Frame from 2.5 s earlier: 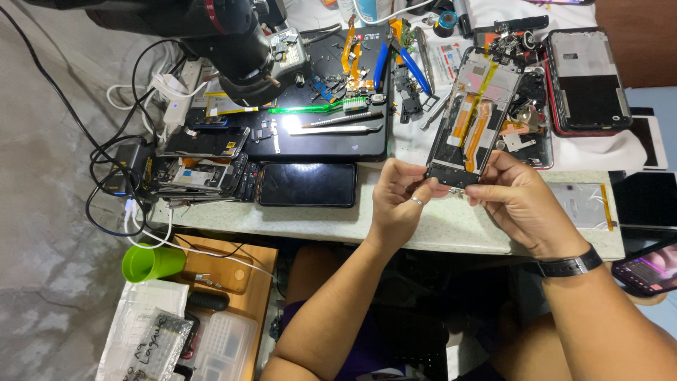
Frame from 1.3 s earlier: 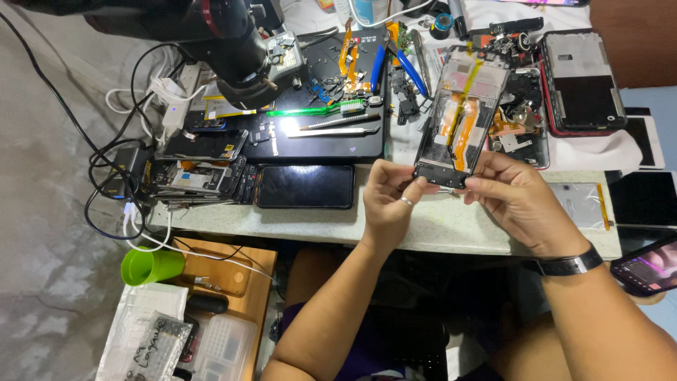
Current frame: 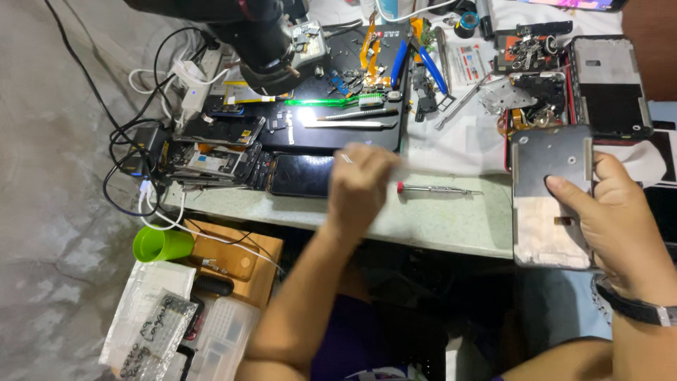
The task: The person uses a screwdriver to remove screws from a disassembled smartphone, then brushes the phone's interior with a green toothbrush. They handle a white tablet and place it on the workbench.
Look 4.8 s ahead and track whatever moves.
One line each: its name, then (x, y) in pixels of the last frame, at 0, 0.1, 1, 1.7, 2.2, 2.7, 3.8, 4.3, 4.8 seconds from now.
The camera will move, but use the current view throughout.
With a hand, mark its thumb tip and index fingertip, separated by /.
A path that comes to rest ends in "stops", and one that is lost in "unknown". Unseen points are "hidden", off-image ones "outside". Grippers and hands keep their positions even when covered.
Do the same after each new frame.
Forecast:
black and silver phone frame with orange flex cables: (552, 197) (544, 202) (553, 226) (519, 228) (472, 226) (457, 215) stops
green toothbrush: (334, 102) (334, 102) (441, 192) (348, 126) (351, 129) (380, 184) (405, 202) (411, 191) (425, 201)
precision screwdriver with red cap: (436, 189) (436, 189) hidden (359, 133) stops
left hand: (386, 167)/(395, 166) (371, 140)/(380, 139) (425, 199)/(421, 183) (338, 130)/(339, 122) (349, 130)/(344, 120) (359, 207)/(373, 183) (374, 230)/(395, 203) (381, 214)/(402, 189) (384, 214)/(404, 189)
right hand: (552, 180)/(559, 160) (539, 192)/(541, 171) (538, 208)/(538, 193) (502, 213)/(507, 196) (463, 215)/(469, 177) (439, 241)/(452, 187) (439, 243)/(438, 197) stops

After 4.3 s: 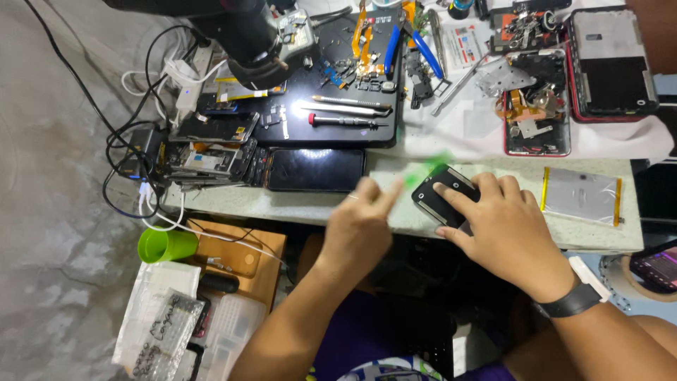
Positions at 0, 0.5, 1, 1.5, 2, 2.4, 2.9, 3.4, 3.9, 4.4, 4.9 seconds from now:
black and silver phone frame with orange flex cables: (461, 208) (462, 205) (462, 205) (458, 207) (454, 205) (456, 201) (454, 200) (458, 189) (455, 189) (454, 185) (456, 184)
green toothbrush: (410, 181) (426, 191) (403, 198) (384, 196) (389, 185) (403, 184) (405, 189) (379, 203) (414, 228) (406, 221) (431, 232)
left hand: (381, 206)/(402, 179) (385, 206)/(404, 179) (370, 229)/(391, 203) (349, 234)/(366, 212) (362, 220)/(378, 195) (382, 219)/(398, 188) (384, 227)/(397, 213) (357, 237)/(368, 216) (384, 260)/(403, 237) (389, 248)/(395, 231) (410, 256)/(420, 244)
right hand: (443, 233)/(438, 189) (445, 231)/(442, 189) (445, 233)/(439, 186) (440, 234)/(442, 188) (468, 248)/(506, 172) (468, 246)/(522, 164) (469, 246)/(513, 168) (475, 230)/(500, 177) (471, 232)/(491, 181) (471, 233)/(492, 178) (486, 204)/(499, 171)

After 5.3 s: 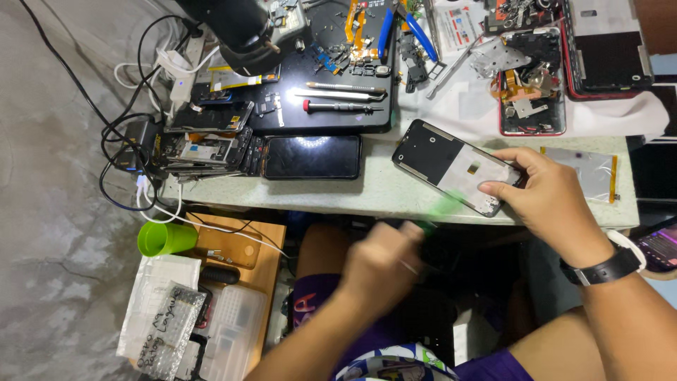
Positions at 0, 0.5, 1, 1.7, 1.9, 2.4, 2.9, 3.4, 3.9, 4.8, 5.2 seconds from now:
black and silver phone frame with orange flex cables: (455, 167) (454, 170) (454, 174) (457, 171) (459, 170) (456, 173) (457, 174) (531, 129) (499, 137) (491, 139) (488, 140)
green toothbrush: (434, 216) (446, 233) (446, 241) (374, 200) (375, 194) (416, 198) (398, 167) (398, 188) (404, 180) (401, 180) (395, 169)
left hand: (409, 245)/(416, 225) (413, 256)/(421, 235) (409, 241)/(418, 225) (361, 222)/(364, 207) (361, 222)/(362, 211) (397, 224)/(401, 217) (400, 206)/(404, 197) (369, 205)/(375, 192) (384, 173)/(398, 176) (375, 178)/(398, 176) (371, 164)/(383, 163)
right hand: (483, 188)/(498, 156) (483, 190)/(496, 158) (481, 190)/(494, 160) (485, 193)/(498, 161) (483, 190)/(497, 157) (484, 193)/(496, 161) (483, 193)/(494, 160) (492, 185)/(499, 151) (475, 179)/(473, 172) stops

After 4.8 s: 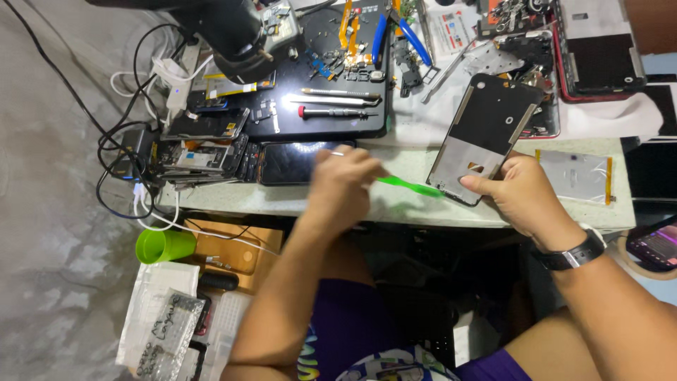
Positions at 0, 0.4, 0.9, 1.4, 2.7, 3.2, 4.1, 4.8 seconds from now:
black and silver phone frame with orange flex cables: (484, 140) (482, 140) (483, 142) (484, 139) (449, 196) (450, 202) (450, 199) (514, 124)
green toothbrush: (396, 182) (389, 171) (399, 181) (389, 178) (445, 205) (414, 180) (421, 179) (432, 166)
left hand: (369, 181)/(392, 178) (365, 167)/(377, 166) (367, 170)/(380, 171) (377, 174)/(389, 174) (430, 211)/(435, 202) (395, 170)/(402, 171) (396, 182)/(403, 178) (406, 182)/(414, 165)
right hand: (467, 181)/(466, 169) (464, 181)/(465, 172) (466, 181)/(464, 170) (467, 180)/(466, 172) (473, 235)/(464, 182) (473, 232)/(465, 184) (473, 228)/(467, 181) (534, 179)/(539, 132)

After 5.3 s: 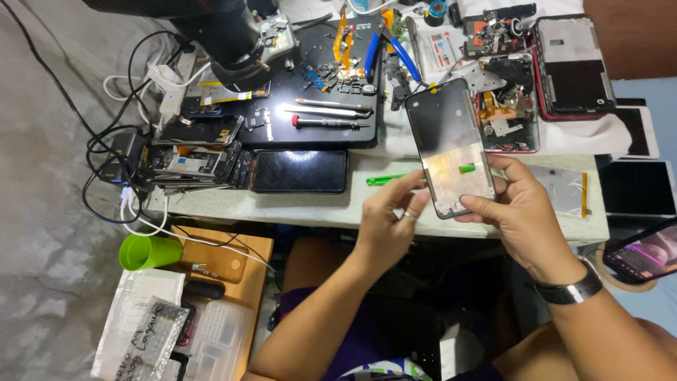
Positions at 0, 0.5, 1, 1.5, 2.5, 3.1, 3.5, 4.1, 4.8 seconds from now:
black and silver phone frame with orange flex cables: (450, 148) (404, 168) (359, 213) (340, 224) (156, 120) (178, 120) (179, 117) (148, 149) (138, 143)
left hand: (427, 198)/(423, 175) (385, 188)/(441, 184) (383, 237)/(379, 202) (374, 270)/(342, 195) (170, 165)/(171, 130) (184, 154)/(195, 130) (185, 128)/(193, 117) (177, 173)/(186, 150) (172, 126)/(170, 123)
right hand: (467, 198)/(474, 159) (421, 242)/(415, 211) (400, 270)/(398, 225) (367, 289)/(369, 230) (377, 240)/(377, 211) (383, 229)/(383, 211) (386, 228)/(386, 214) (387, 219)/(389, 207) (422, 196)/(440, 206)

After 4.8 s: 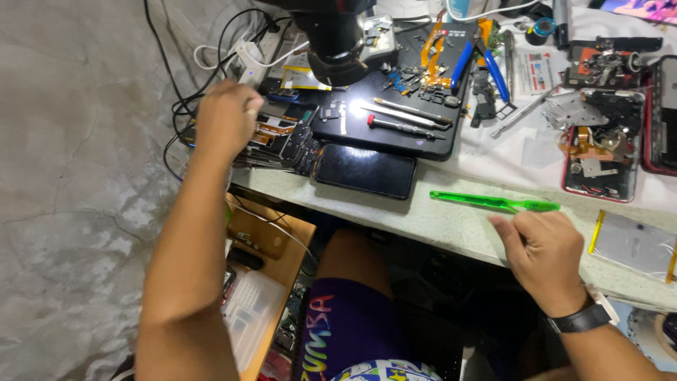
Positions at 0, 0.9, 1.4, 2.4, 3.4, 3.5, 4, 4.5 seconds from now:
black phone frame with white-labelled battery: hidden hidden hidden (276, 59) (266, 157) (329, 190) (482, 192) (538, 199)
left hand: (257, 103)/(255, 100) (304, 64)/(297, 65) (290, 80)/(271, 66) (253, 61)/(254, 52) (211, 160)/(227, 150) (274, 197)/(287, 172) (437, 227)/(439, 206) (495, 274)/(508, 253)
right hand: (494, 220)/(512, 235) (476, 220)/(481, 214) (477, 220)/(482, 214) (480, 220)/(484, 214) (476, 222)/(480, 217) (471, 221)/(476, 215) (492, 216)/(500, 187) (614, 209)/(504, 173)

